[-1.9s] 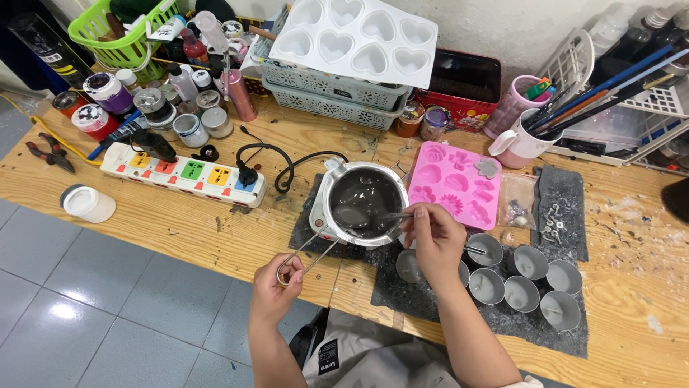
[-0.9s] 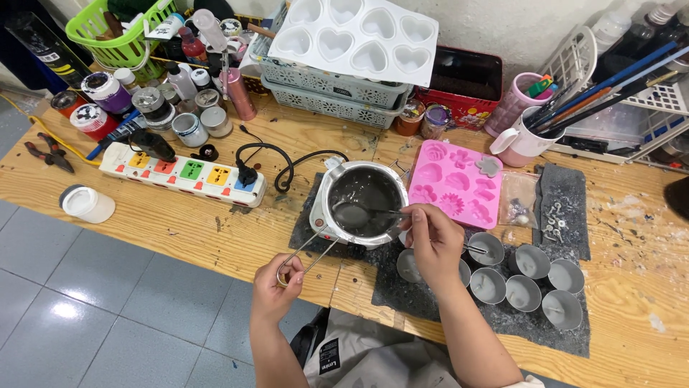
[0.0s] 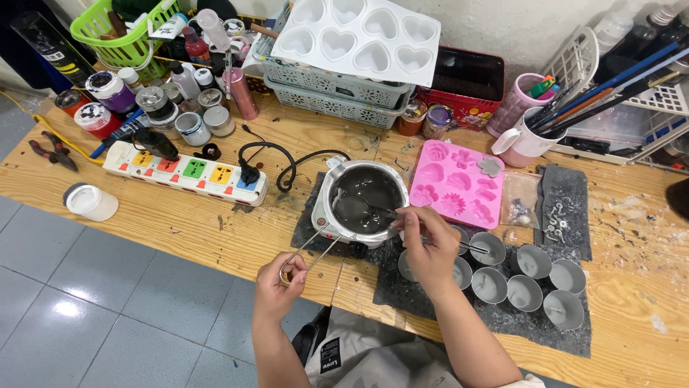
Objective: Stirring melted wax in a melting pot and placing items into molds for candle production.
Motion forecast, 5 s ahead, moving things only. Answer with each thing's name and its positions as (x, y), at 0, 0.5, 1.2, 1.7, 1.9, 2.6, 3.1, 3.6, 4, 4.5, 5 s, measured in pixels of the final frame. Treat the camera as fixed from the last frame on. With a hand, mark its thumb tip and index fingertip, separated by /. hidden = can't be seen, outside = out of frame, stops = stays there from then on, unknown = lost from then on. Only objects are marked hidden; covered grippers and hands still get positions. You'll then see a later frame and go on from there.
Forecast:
metal spoon: (383, 212) (388, 217) (396, 201) (383, 225) (388, 220) (389, 215) (396, 200) (390, 213) (395, 199) (393, 227) (388, 211)
right hand: (409, 213)/(402, 210) (405, 214)/(400, 209) (432, 204)/(422, 199) (398, 237)/(400, 233) (395, 225)/(396, 218) (420, 208)/(411, 205) (427, 206)/(422, 204) (422, 205)/(410, 204) (437, 201)/(428, 197) (408, 221)/(406, 220) (427, 212)/(418, 210)

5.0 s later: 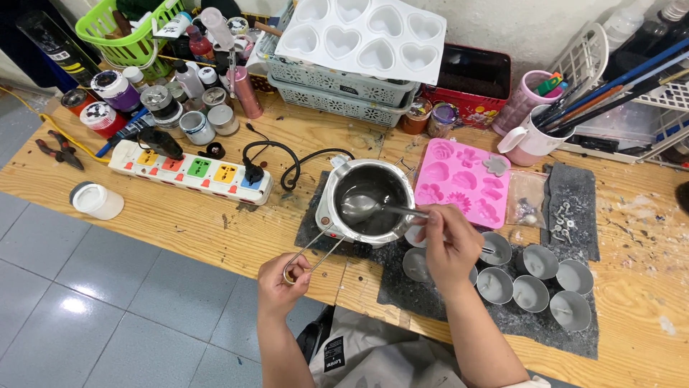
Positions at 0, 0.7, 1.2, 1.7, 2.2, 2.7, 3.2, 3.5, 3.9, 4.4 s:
right hand: (431, 212)/(422, 210) (429, 211)/(417, 211) (437, 209)/(426, 206) (434, 209)/(428, 207) (421, 211)/(418, 209) (431, 205)/(424, 201) (425, 207)/(422, 205) (426, 204)/(420, 203) (437, 199)/(429, 198) (426, 197)/(423, 194)

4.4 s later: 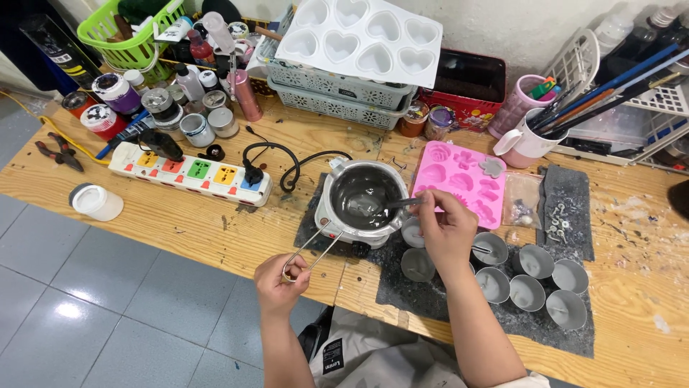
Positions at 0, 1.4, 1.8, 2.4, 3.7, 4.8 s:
metal spoon: (396, 204) (399, 203) (398, 208) (396, 200) (392, 190) (391, 183)
left hand: (314, 268)/(301, 264) (296, 259)/(326, 263) (356, 300)/(377, 283) (395, 259)/(404, 277) (396, 270)/(401, 282) (396, 267)/(401, 280)
right hand: (424, 197)/(421, 194) (427, 188)/(420, 187) (413, 195)/(408, 188) (427, 187)/(416, 187) (425, 169)/(414, 171) (422, 174)/(412, 173)

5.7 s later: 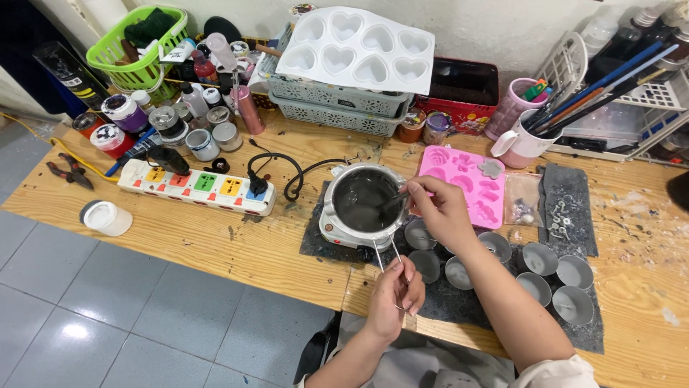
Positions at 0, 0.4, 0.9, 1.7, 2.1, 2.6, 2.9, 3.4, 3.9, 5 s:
metal spoon: (394, 202) (386, 201) (383, 196) (385, 193) (390, 204) (387, 210) (386, 220) (384, 220) (384, 220) (392, 211)
left hand: (395, 263)/(406, 279) (399, 264)/(409, 281) (400, 264)/(410, 281) (400, 264)/(409, 280) (400, 264)/(409, 280) (398, 264)/(408, 279) (396, 261)/(407, 277) (395, 261)/(406, 278) (395, 260)/(406, 278) (378, 254)/(403, 278)
right hand: (413, 186)/(404, 190) (420, 180)/(407, 186) (417, 184)/(407, 185) (423, 179)/(412, 179) (419, 183)/(409, 187) (417, 206)/(408, 207) (408, 229)/(403, 224) (406, 236)/(402, 228) (408, 235)/(405, 228) (427, 203)/(418, 204)

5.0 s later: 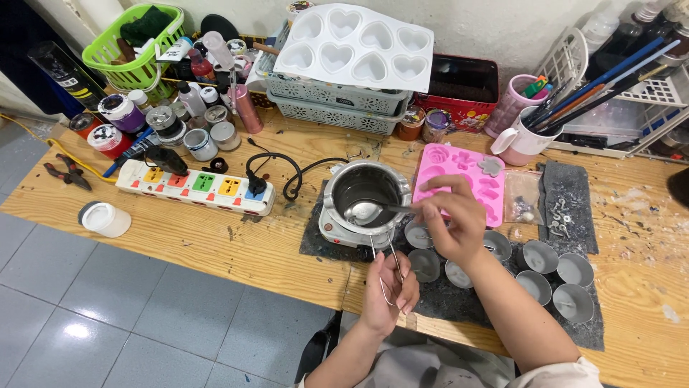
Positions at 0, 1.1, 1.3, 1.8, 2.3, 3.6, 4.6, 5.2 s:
metal spoon: (391, 209) (398, 203) (396, 209) (390, 219) (396, 203) (401, 196) stops
metal tweezers: (456, 239) (456, 239) (456, 239) (456, 239) (456, 239) (456, 239) (431, 248) (423, 249)
left hand: (377, 253)/(402, 276) (378, 254)/(402, 276) (378, 254)/(402, 276) (377, 253)/(402, 276) (380, 254)/(403, 278) (400, 262)/(411, 276) stops
right hand: (426, 201)/(417, 203) (437, 185)/(427, 186) (431, 204)/(424, 206) (417, 236)/(413, 230) (440, 180)/(428, 184) (433, 192)/(429, 176) (456, 268)/(432, 240) (449, 268)/(429, 241)

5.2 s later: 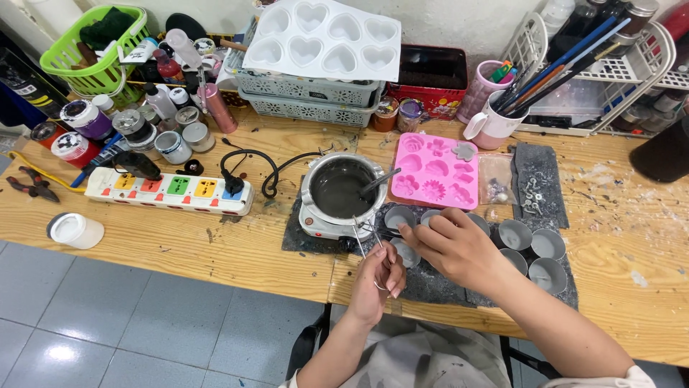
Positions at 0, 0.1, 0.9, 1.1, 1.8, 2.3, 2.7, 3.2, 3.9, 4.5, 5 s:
metal tweezers: (394, 231) (392, 230) (393, 225) (391, 226) (400, 206) (379, 195) (358, 194) (380, 173) (585, 171) (574, 175) (581, 178)
right hand: (425, 250)/(403, 225) (425, 252)/(402, 225) (431, 244)/(409, 219) (424, 244)/(406, 221) (419, 220)/(417, 203) (400, 203)/(393, 190) (380, 191)/(374, 185) (409, 172)/(400, 162) (583, 177)/(586, 177) (561, 184)/(567, 179) (568, 187)/(576, 183)

